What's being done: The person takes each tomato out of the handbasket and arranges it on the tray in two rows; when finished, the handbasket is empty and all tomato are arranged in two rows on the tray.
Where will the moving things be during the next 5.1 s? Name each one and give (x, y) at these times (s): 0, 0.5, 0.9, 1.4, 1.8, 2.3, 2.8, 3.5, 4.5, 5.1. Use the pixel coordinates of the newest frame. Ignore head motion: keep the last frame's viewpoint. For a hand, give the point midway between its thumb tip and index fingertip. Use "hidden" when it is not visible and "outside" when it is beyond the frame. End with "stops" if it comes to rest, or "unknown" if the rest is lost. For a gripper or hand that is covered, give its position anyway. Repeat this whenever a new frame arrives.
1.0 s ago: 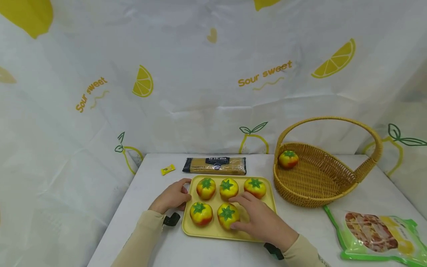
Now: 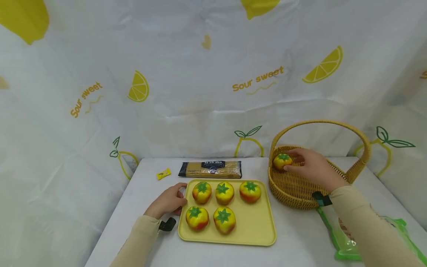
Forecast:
yellow-red tomato with green top: (282, 162) (283, 162) (283, 161) (282, 162) (283, 162) (280, 175) (265, 194) (254, 217) stops
right hand: (290, 161) (291, 159) (288, 159) (288, 160) (288, 161) (286, 174) (271, 194) (258, 216) (260, 218) (259, 220)

